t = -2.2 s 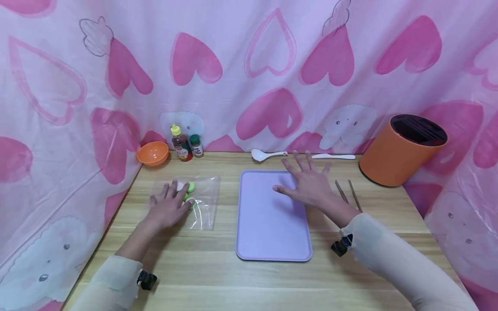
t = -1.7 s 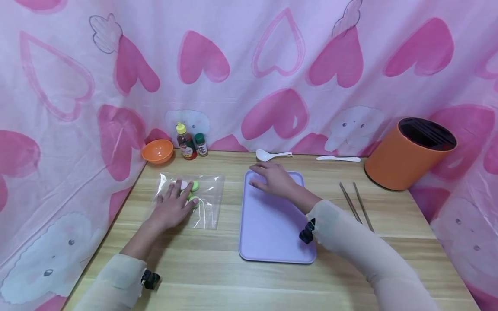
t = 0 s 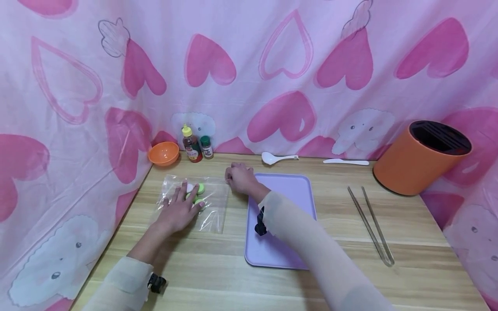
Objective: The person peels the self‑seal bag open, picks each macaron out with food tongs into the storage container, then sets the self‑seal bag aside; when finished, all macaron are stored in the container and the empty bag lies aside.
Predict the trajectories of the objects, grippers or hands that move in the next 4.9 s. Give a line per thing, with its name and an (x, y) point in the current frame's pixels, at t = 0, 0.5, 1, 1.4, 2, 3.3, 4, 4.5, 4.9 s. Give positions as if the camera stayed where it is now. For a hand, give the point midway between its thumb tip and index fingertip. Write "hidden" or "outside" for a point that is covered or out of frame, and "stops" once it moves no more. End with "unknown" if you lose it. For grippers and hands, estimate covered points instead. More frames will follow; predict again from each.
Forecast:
right hand: (227, 182) (227, 181) (228, 181) (226, 185) (228, 189) (222, 209) (233, 219) stops

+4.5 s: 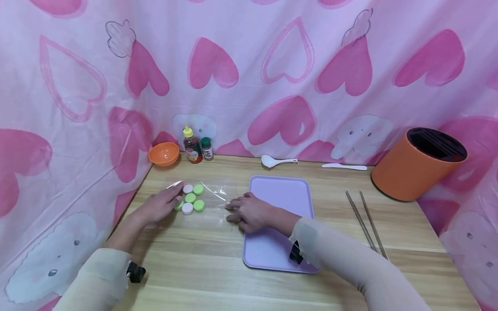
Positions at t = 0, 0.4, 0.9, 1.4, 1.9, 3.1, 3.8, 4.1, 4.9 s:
metal food tongs: (370, 228) (370, 228) (370, 228) (370, 228) (370, 228) (371, 229) (360, 206) (327, 202) (267, 208)
left hand: (182, 190) (177, 194) (177, 197) (176, 198) stops
right hand: (233, 223) (233, 223) (234, 223) (237, 226) (243, 228) (368, 221) (360, 212) (328, 204) (266, 212)

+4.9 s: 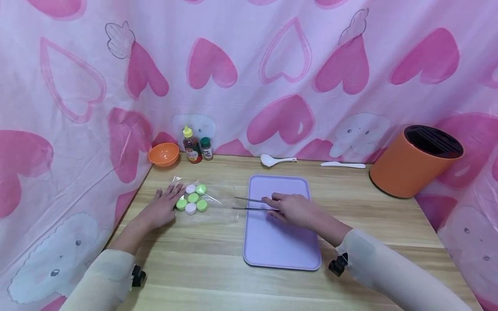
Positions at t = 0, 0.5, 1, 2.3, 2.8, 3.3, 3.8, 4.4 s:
metal food tongs: (267, 206) (257, 210) (242, 208) (260, 200) (287, 194) (292, 194) (292, 194) (271, 202)
green macaron: (202, 206) (202, 206) (202, 206) (225, 198) (252, 188) (260, 187) stops
right hand: (266, 210) (256, 214) (241, 213) (258, 204) (285, 198) (290, 198) (290, 197) (270, 206)

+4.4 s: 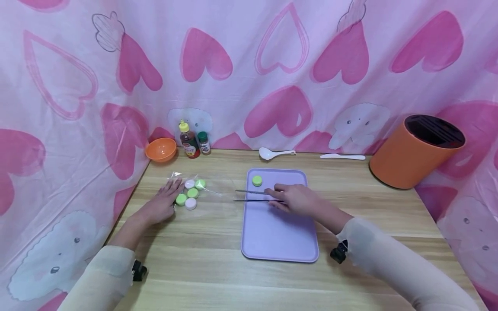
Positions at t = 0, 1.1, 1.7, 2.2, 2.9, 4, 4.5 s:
metal food tongs: (269, 197) (230, 201) (224, 201) (230, 199) (250, 188) (297, 185) (300, 188)
pale pink macaron: (191, 203) (191, 203) (191, 202) (196, 199) (216, 183) (262, 176) (267, 181)
right hand: (268, 200) (229, 205) (223, 206) (230, 201) (250, 191) (295, 189) (300, 192)

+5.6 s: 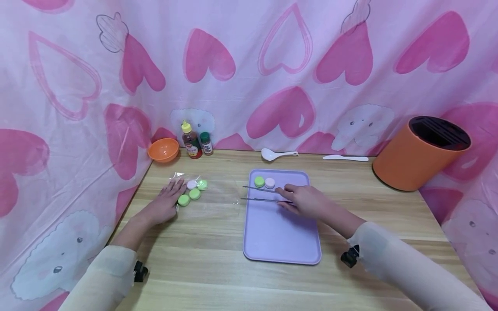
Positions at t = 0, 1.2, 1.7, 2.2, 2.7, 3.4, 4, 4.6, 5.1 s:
metal food tongs: (277, 196) (234, 190) (231, 188) (237, 188) (253, 189) (288, 185) (314, 189) stops
green macaron: (202, 184) (202, 184) (202, 183) (208, 182) (221, 183) (253, 175) (280, 178) (281, 181) (280, 182)
right hand: (279, 200) (236, 196) (232, 193) (237, 192) (251, 192) (287, 188) (313, 192) stops

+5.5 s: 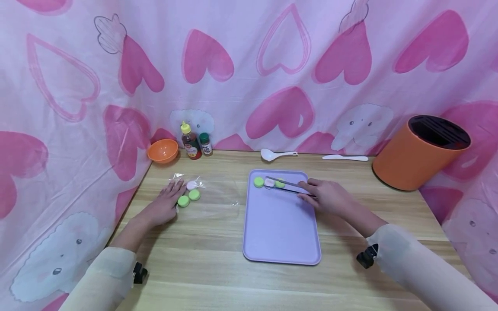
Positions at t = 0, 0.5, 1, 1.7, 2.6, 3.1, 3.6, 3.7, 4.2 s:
metal food tongs: (300, 189) (267, 197) (246, 201) (227, 197) (239, 194) (266, 194) (290, 196) (293, 197) (293, 200)
green macaron: (194, 194) (194, 194) (194, 194) (192, 194) (204, 191) (229, 186) (253, 186) (255, 188) (257, 192)
right hand: (300, 193) (269, 201) (247, 205) (228, 202) (239, 198) (265, 196) (291, 200) (293, 201) (294, 205)

